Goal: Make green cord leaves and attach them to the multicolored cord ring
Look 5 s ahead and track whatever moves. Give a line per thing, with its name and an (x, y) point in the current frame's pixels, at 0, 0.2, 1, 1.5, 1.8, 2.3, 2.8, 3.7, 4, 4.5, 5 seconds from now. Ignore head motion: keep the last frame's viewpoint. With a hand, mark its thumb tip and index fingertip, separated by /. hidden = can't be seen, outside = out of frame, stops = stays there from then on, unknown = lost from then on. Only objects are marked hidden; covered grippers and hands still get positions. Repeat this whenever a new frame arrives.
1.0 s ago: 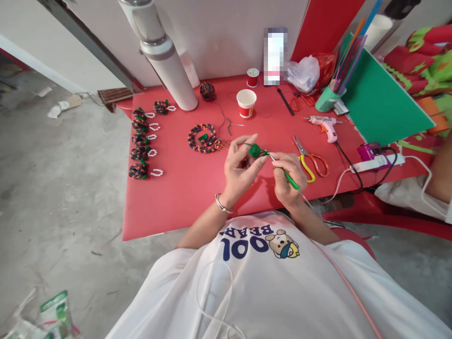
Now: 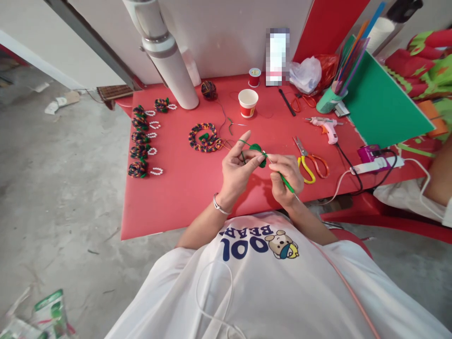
green-handled crochet hook: (285, 181) (284, 183) (296, 168) (289, 169) (290, 167) (285, 170) (279, 174) (277, 177) stops
crocheted green cord leaf: (263, 161) (260, 165) (259, 170) (256, 165) (257, 161) stops
left hand: (267, 155)/(251, 127) (264, 159)/(255, 132) (264, 165)/(264, 143) (259, 159)/(251, 138) (244, 153)/(248, 147) (257, 156)/(256, 155) (254, 156)/(255, 159) (254, 156)/(255, 161) (252, 156)/(253, 156) (253, 156)/(253, 160) (256, 158)/(254, 160)
right hand: (272, 175)/(268, 167) (269, 180)/(265, 173) (283, 173)/(272, 168) (277, 172)/(268, 171) (278, 166)/(270, 165) (271, 167)/(263, 166) (267, 170)/(259, 167) (265, 171)/(257, 168) stops

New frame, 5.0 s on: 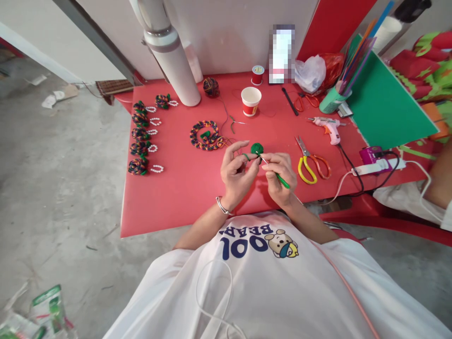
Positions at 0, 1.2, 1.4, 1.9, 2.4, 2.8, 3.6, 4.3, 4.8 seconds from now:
green-handled crochet hook: (280, 179) (280, 182) (281, 183) (294, 174) (302, 170) (299, 161) (295, 161) (290, 162) (281, 162)
crocheted green cord leaf: (258, 158) (256, 160) (256, 164) (252, 172) (252, 174) (251, 175) (258, 171) (259, 159) (252, 158)
left hand: (259, 157)/(257, 159) (262, 156)/(244, 128) (260, 159)/(253, 135) (257, 167)/(261, 148) (257, 170)/(267, 154) (258, 172)/(269, 156) (264, 166)/(270, 153) (264, 159)/(259, 143) (257, 160)/(255, 141)
right hand: (268, 174)/(261, 169) (266, 178)/(260, 172) (265, 179)/(261, 175) (278, 182)/(271, 174) (280, 182)/(272, 177) (282, 171)/(272, 170) (279, 164)/(270, 164) (276, 158)/(269, 156) (266, 159)/(260, 158)

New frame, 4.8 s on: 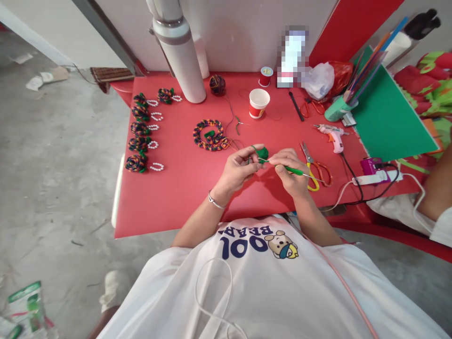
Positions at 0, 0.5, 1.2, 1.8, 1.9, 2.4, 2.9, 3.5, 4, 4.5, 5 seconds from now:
green-handled crochet hook: (290, 169) (279, 175) (293, 156) (290, 163) (287, 169) (278, 180) (280, 182) (278, 181) (273, 184) (288, 176) (288, 178)
left hand: (266, 166)/(264, 146) (270, 164)/(265, 150) (263, 164)/(262, 152) (260, 161)/(258, 147) (259, 160)/(256, 145) (261, 156)/(256, 145) (262, 158)/(258, 147) (256, 156)/(259, 157) (262, 159)/(257, 145) (265, 168)/(267, 145) (258, 162)/(266, 157)
right hand: (274, 165)/(269, 164) (266, 166)/(262, 160) (286, 157)/(276, 160) (272, 163)/(267, 167) (268, 169)/(263, 168) (261, 175)/(259, 169) (263, 176)/(259, 173) (262, 175)/(257, 170) (259, 172)/(255, 167) (272, 176)/(265, 171) (267, 179)/(264, 174)

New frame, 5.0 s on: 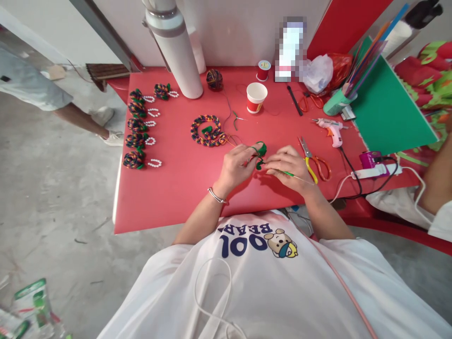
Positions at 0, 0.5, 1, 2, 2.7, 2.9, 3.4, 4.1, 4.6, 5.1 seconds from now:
green-handled crochet hook: (285, 172) (279, 176) (279, 176) (285, 164) (273, 174) (278, 168) (293, 167) (301, 171) (285, 164) (275, 174)
crocheted green cord leaf: (259, 166) (258, 158) (252, 166) (254, 159) (255, 163) (252, 164) (250, 167) (250, 169) (258, 165) (259, 160)
left hand: (255, 156)/(263, 151) (258, 156)/(257, 137) (256, 162)/(261, 144) (259, 154)/(257, 139) (260, 155)/(260, 141) (257, 159)/(259, 146) (257, 164)/(261, 151) (255, 169)/(262, 157) (265, 164)/(266, 153) (264, 160)/(262, 145)
right hand: (265, 173)/(261, 169) (262, 166)/(258, 161) (261, 173)/(257, 167) (274, 160)/(266, 159) (258, 167)/(253, 158) (264, 168)/(255, 161) (273, 172)/(265, 167) (280, 179)/(272, 173) (280, 161)/(270, 160) (260, 167)/(257, 161)

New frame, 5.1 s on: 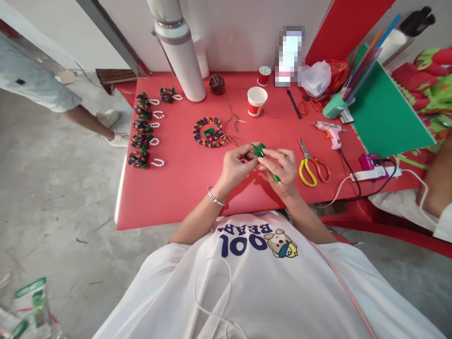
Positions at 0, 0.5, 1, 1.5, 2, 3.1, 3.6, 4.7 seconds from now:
green-handled crochet hook: (273, 173) (289, 158) (289, 157) (274, 179) (294, 155) (294, 159) (291, 157) (282, 171)
left hand: (263, 160)/(261, 146) (259, 162)/(259, 150) (254, 161)/(257, 151) (261, 156)/(259, 146) (258, 164)/(260, 156) (255, 163)/(260, 152) (258, 162)/(262, 152) (263, 156)/(261, 142)
right hand: (259, 167)/(256, 161) (277, 161)/(269, 160) (271, 163)/(265, 163) (258, 167)/(254, 164) (276, 161)/(269, 164) (274, 167)/(267, 162) (279, 161)/(270, 159) (265, 168)/(257, 161)

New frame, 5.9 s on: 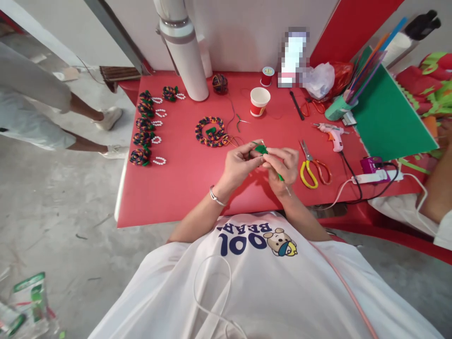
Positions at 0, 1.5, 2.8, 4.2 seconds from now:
green-handled crochet hook: (278, 173) (276, 178) (290, 166) (275, 173)
left hand: (268, 158)/(265, 142) (264, 161)/(265, 150) (258, 165)/(261, 152) (267, 159)/(265, 145)

